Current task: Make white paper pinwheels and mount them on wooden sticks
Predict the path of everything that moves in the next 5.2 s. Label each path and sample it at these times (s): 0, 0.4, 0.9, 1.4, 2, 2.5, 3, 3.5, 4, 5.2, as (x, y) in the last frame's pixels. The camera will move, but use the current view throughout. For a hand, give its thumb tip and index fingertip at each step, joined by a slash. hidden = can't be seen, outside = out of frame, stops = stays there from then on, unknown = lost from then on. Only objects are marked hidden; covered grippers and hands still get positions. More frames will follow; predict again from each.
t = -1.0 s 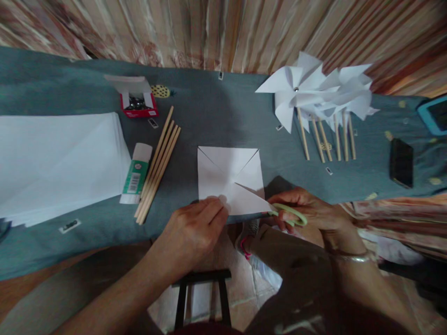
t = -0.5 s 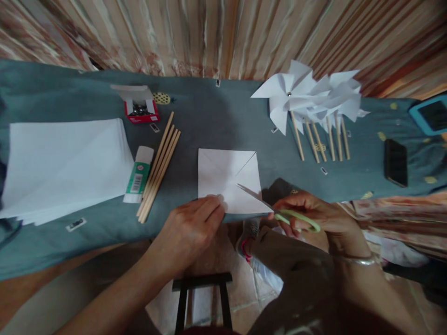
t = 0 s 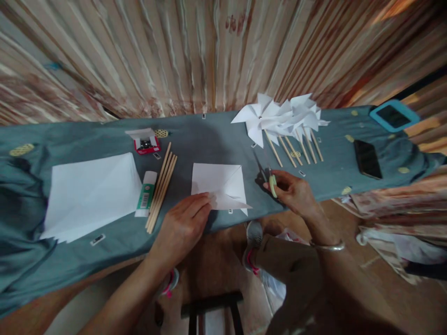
green-handled scissors: (267, 179) (262, 169) (261, 169) (257, 169) (250, 179) stops
white paper square with diagonal cuts: (219, 187) (220, 189) (217, 190) (217, 189) (210, 190) (209, 192) (209, 196) (209, 196) (209, 196) (204, 196)
green and white glue stick: (146, 196) (146, 196) (146, 196) (146, 196) (146, 196) (145, 185) (196, 197) (227, 188) (236, 182) (220, 183)
white glue stick cap: (150, 178) (150, 178) (150, 178) (150, 178) (150, 175) (151, 173) (179, 183) (179, 184) (195, 205) hidden
left hand: (207, 212)/(212, 207) (207, 216)/(212, 212) (195, 206)/(204, 208) (192, 205)/(202, 205) (161, 194)/(157, 175) (151, 188)/(139, 165) (194, 200)/(188, 181) (188, 188)/(186, 178) (207, 202)/(208, 203) (209, 216)/(218, 207)
right hand: (264, 184)/(267, 175) (265, 180)/(271, 165) (265, 178)/(270, 163) (263, 176)/(264, 166) (231, 192)/(227, 177) (216, 198)/(210, 185) (203, 212)/(200, 194) (237, 197)/(235, 184) (243, 182)/(244, 170) (220, 187)/(219, 170)

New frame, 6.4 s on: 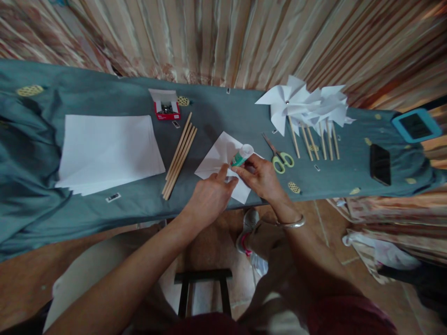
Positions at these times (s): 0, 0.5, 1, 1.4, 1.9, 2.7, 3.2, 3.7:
green and white glue stick: (240, 157) (240, 156) (242, 155) (243, 156) (241, 157) (257, 152) (275, 147) (268, 147)
white glue stick cap: hidden hidden hidden hidden hidden hidden (210, 170) (211, 157)
left hand: (226, 188)/(233, 182) (227, 187)/(233, 181) (227, 188)/(233, 181) (226, 187)/(234, 181) (226, 188)/(234, 180) (227, 188)/(232, 182) (221, 170)/(225, 155) (212, 148)/(218, 149)
right hand: (232, 167)/(236, 167) (232, 166)/(237, 167) (234, 166)/(237, 166) (235, 167)/(237, 167) (233, 167)/(237, 169) (244, 161)/(247, 160) (268, 151)/(268, 152) (267, 146)/(261, 149)

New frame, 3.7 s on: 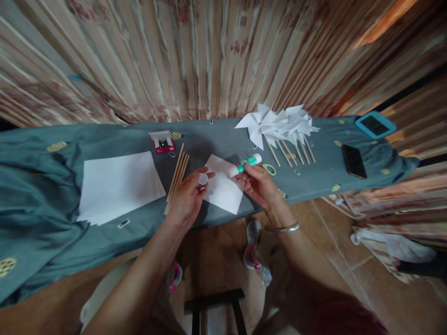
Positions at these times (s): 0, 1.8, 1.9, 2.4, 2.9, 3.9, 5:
white paper square with diagonal cuts: (223, 184) (223, 184) (223, 184) (224, 181) (225, 181) (222, 175) (219, 175)
green and white glue stick: (246, 165) hidden (167, 160) (171, 161) stops
white glue stick cap: (203, 179) hidden (156, 169) (160, 171) stops
right hand: (244, 164)/(241, 167) (233, 178)/(228, 174) (236, 180)/(232, 176) (240, 211)/(231, 190) (239, 214)/(232, 193) (231, 197)/(229, 196) (231, 198)/(224, 193)

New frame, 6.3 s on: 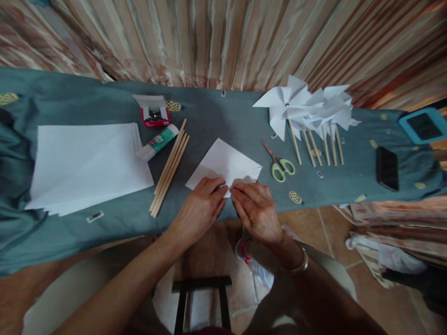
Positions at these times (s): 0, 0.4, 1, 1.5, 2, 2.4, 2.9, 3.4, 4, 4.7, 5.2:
white paper square with diagonal cuts: (224, 168) (224, 168) (224, 168) (223, 168) (226, 173) (225, 174) (217, 179) (216, 177) stops
left hand: (225, 198)/(229, 191) (226, 197)/(232, 191) (225, 197)/(232, 191) (224, 196)/(232, 191) (225, 197)/(230, 190) (221, 197)/(229, 178) (185, 176)/(198, 155) (225, 210)/(229, 201) (218, 203)/(224, 189) (219, 210)/(225, 201) (220, 208)/(227, 199)
right hand: (234, 198)/(228, 190) (234, 199)/(226, 190) (237, 194)/(227, 178) (237, 188)/(224, 178) (258, 175)/(252, 157) (257, 173)/(253, 157) (249, 195)/(242, 182) (251, 193)/(241, 183) (239, 195)/(232, 187) (230, 197)/(222, 191) (229, 196)/(223, 191)

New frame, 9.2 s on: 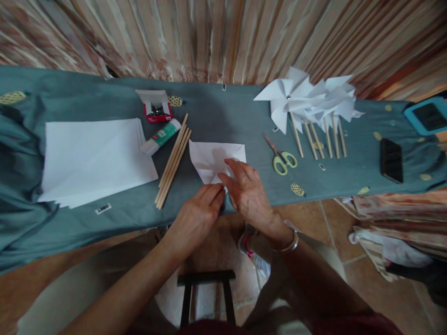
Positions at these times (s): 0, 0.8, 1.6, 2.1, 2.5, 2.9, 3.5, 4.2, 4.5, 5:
white paper square with diagonal cuts: (217, 167) (219, 168) (218, 163) (216, 164) (216, 176) (221, 181) (221, 178) stops
left hand: (219, 202)/(228, 194) (220, 202)/(226, 192) (195, 190)/(199, 187) (225, 217)/(229, 210) (217, 215)/(222, 210) (196, 202)/(198, 177) (208, 195)/(199, 166) (212, 194)/(191, 159) (213, 193)/(193, 157) (209, 192)/(194, 158)
right hand: (227, 185)/(217, 178) (251, 163)/(244, 151) (251, 166)/(247, 151) (246, 155)/(242, 134) (247, 161)/(243, 144) (257, 186)/(249, 167) (227, 198)/(211, 175) stops

